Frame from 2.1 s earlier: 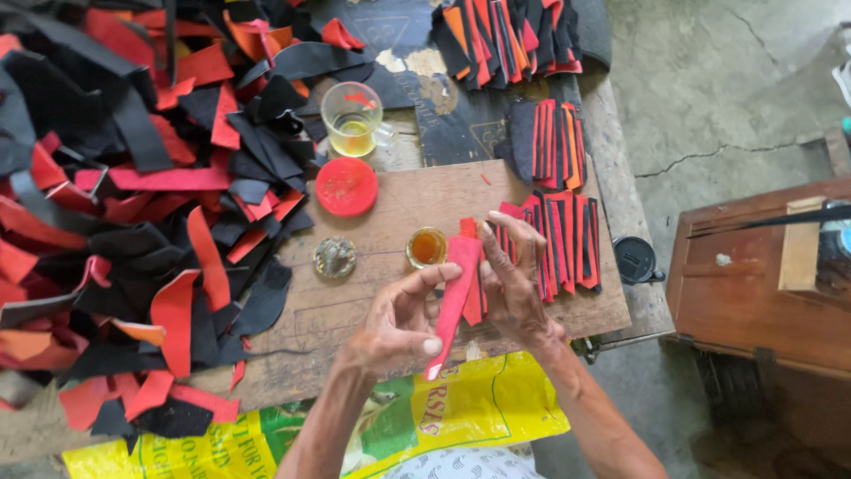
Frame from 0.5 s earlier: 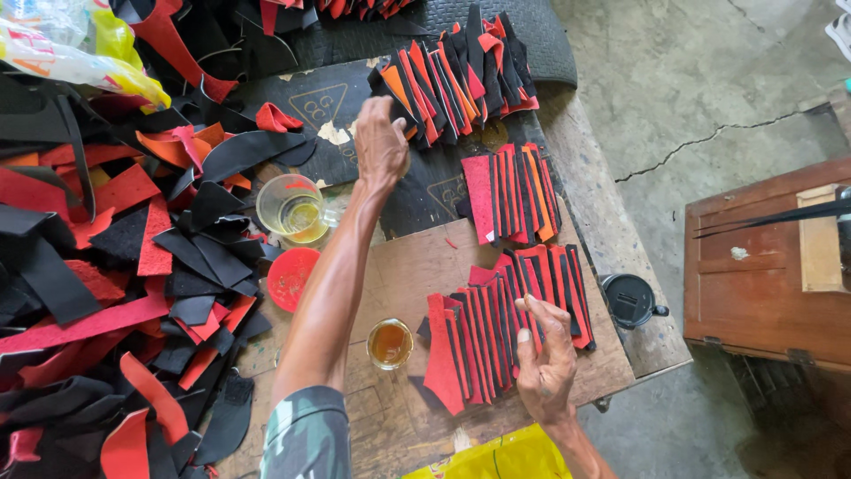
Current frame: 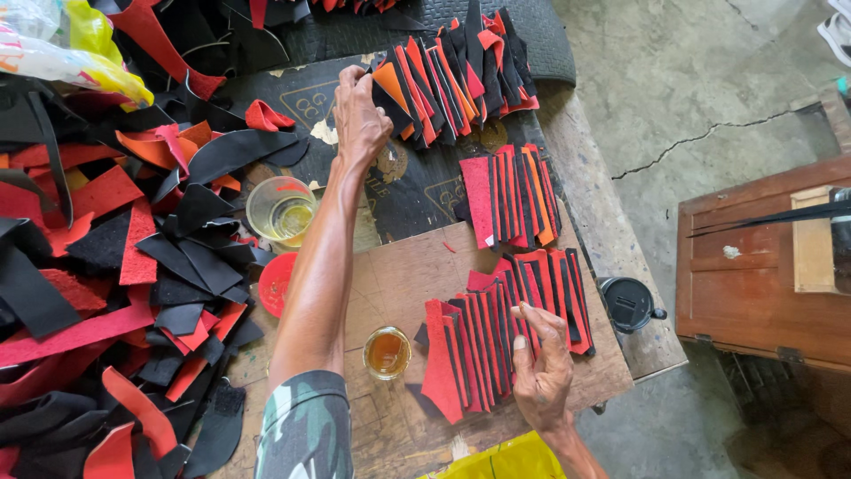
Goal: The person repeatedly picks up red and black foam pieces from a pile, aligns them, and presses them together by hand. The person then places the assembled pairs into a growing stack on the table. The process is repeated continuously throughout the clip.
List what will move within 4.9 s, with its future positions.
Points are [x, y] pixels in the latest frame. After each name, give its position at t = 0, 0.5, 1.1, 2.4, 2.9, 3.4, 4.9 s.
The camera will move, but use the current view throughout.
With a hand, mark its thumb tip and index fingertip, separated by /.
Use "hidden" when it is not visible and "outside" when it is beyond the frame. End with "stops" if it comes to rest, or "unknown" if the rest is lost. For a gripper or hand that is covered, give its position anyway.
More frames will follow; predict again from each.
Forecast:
black foam strip: [388, 106] [405, 175] [396, 417] outside outside outside outside
left hand: [374, 112]/[372, 79] [349, 149]/[352, 144] [370, 385]/[347, 374] [382, 464]/[379, 431] [341, 478]/[332, 426] outside/[326, 426] outside/[334, 424]
right hand: [521, 339]/[524, 309] [518, 342]/[555, 294] [410, 427]/[454, 343] [374, 416]/[393, 371] [421, 376]/[377, 368] [413, 377]/[383, 389] [391, 447]/[342, 442]

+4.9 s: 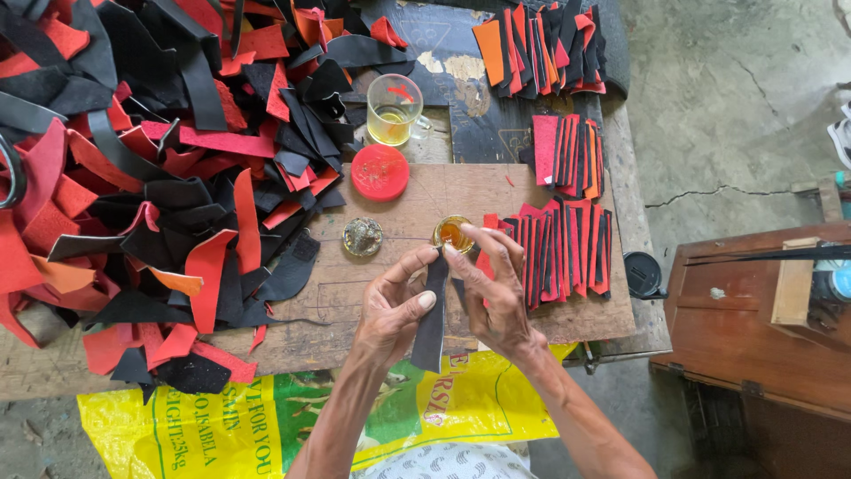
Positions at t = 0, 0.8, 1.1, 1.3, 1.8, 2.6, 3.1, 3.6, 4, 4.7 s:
black foam strip: [431, 310] [443, 298] [445, 296] [445, 296] [444, 287] [439, 275] [428, 265] [422, 264] [424, 266] [440, 286]
left hand: [431, 300]/[431, 256] [443, 297]/[437, 248] [448, 296]/[442, 247] [448, 296]/[442, 247] [445, 287]/[436, 239] [449, 285]/[428, 224] [438, 275]/[411, 215] [430, 272]/[402, 216] [433, 277]/[412, 221] [443, 298]/[435, 235]
right hand: [475, 282]/[449, 254] [466, 304]/[462, 258] [464, 309]/[458, 260] [466, 308]/[461, 259] [472, 324]/[457, 270] [475, 317]/[454, 276] [461, 327]/[456, 290] [464, 321]/[456, 298] [468, 319]/[445, 294] [492, 295]/[468, 277]

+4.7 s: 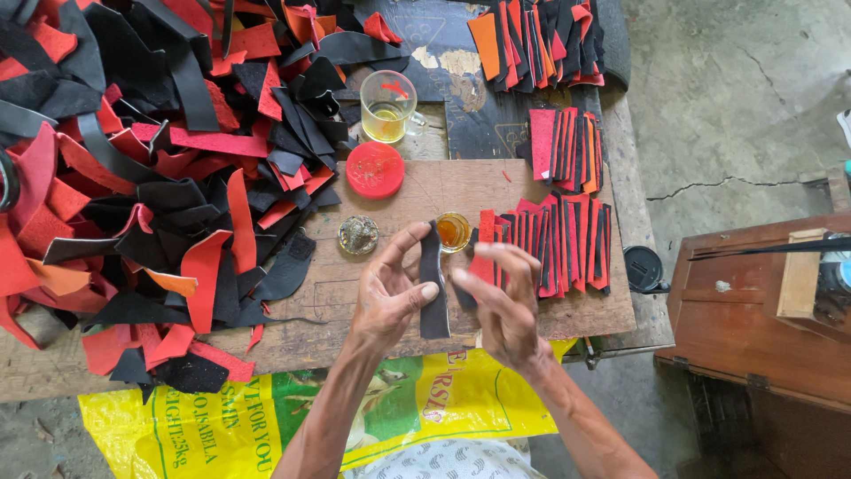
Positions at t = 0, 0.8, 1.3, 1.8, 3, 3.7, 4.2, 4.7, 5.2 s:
black foam strip: [432, 281] [445, 289] [446, 238] [537, 141] stops
orange foam strip: [484, 44] [484, 44] [484, 44] [484, 44] [484, 44] [486, 42] [477, 9] [393, 149] [404, 260]
left hand: [435, 292]/[427, 229] [451, 301]/[443, 234] [457, 244]/[437, 183] [541, 141]/[557, 97] [488, 77]/[483, 50] [486, 83]/[488, 75] [456, 10]/outside [376, 105]/[382, 94] [402, 260]/[400, 225]
right hand: [485, 289]/[459, 271] [481, 281]/[456, 243] [493, 311]/[474, 275] [584, 246]/[590, 215] [550, 147]/[579, 84] [574, 152]/[594, 107] [538, 222]/[520, 208] [481, 247]/[464, 244] [481, 247]/[459, 245]

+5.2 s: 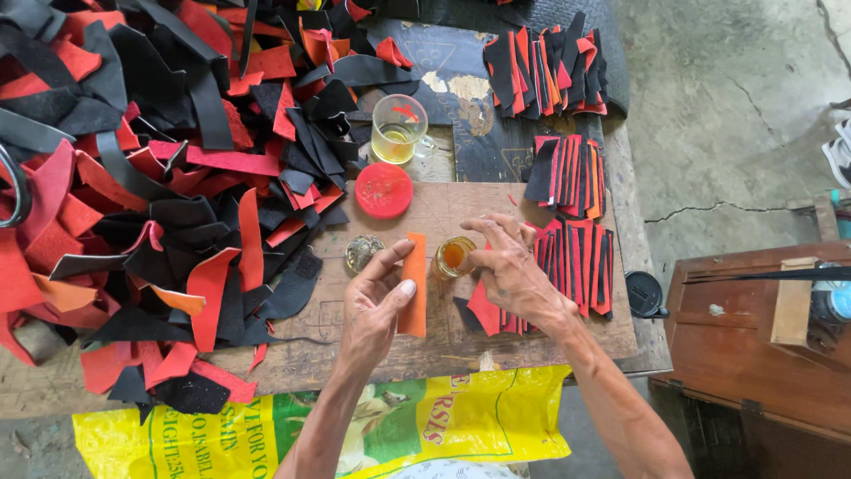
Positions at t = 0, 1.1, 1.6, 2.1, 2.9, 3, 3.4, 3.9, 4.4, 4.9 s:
orange foam strip: [414, 285] [449, 292] [440, 277] [430, 267] [425, 265] [429, 269] [461, 298] [459, 257] [521, 175] [537, 169]
left hand: [413, 286]/[410, 250] [453, 312]/[443, 252] [449, 296]/[430, 237] [445, 289]/[417, 227] [436, 282]/[408, 224] [438, 287]/[415, 228] [464, 325]/[460, 256] [471, 280]/[453, 215] [513, 180]/[524, 141] [529, 175]/[539, 145]
right hand: [488, 272]/[467, 270] [475, 303]/[470, 261] [469, 320]/[460, 284] [461, 316]/[458, 288] [466, 335]/[454, 303] [478, 341]/[457, 301] [493, 285]/[481, 237] [487, 316]/[481, 269] [584, 260]/[582, 232] [588, 251]/[593, 225]

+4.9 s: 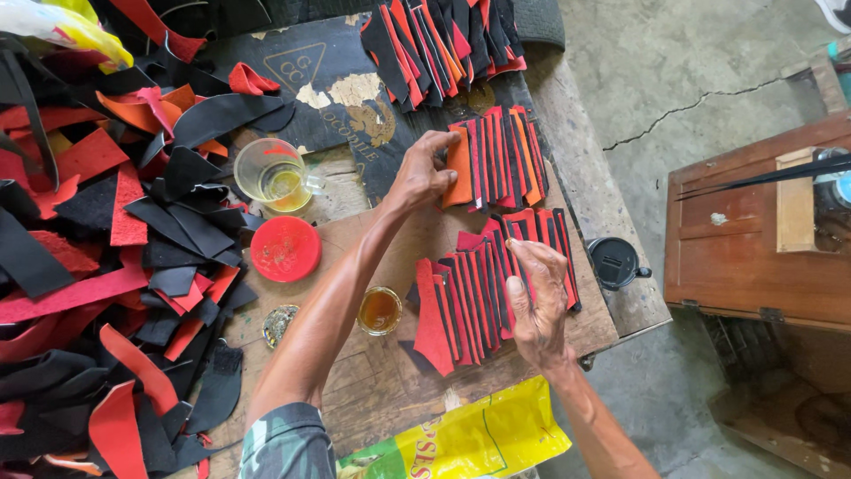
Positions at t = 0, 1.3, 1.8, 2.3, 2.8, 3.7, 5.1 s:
black notched foam piece: [380, 57] [383, 49] [288, 57] [203, 235] [268, 332] [325, 370] [339, 411]
left hand: [451, 175]/[456, 136] [407, 93]/[403, 85] [277, 46]/[282, 43] [186, 286]/[183, 254] [279, 382]/[257, 334] [335, 377]/[319, 335] [340, 425]/[343, 338]
right hand: [511, 280]/[514, 245] [491, 176]/[486, 124] [449, 300]/[413, 289] [412, 327]/[375, 330] [417, 336]/[382, 331] [404, 343]/[380, 340] [361, 400]/[345, 343]

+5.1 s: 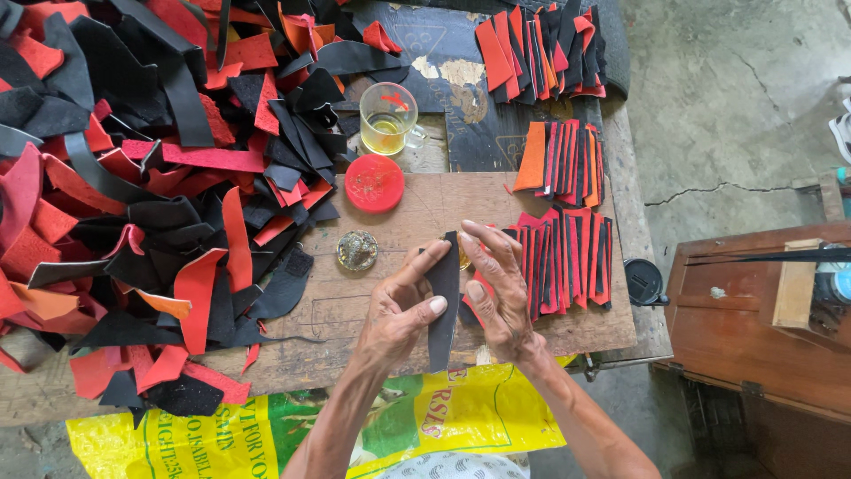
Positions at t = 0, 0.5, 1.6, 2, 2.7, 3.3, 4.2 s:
black notched foam piece: [443, 295] [438, 289] [429, 266] [430, 253] [421, 242] [422, 245] [447, 277]
left hand: [443, 305]/[446, 246] [440, 300]/[440, 241] [433, 275]/[419, 227] [446, 285]/[433, 233] [446, 286]/[420, 221] [445, 283]/[419, 219] [443, 301]/[445, 243]
right hand: [468, 286]/[461, 240] [467, 298]/[460, 265] [487, 317]/[467, 289] [469, 314]/[463, 260] [462, 311]/[458, 278] [469, 314]/[465, 289] [492, 290]/[488, 240]

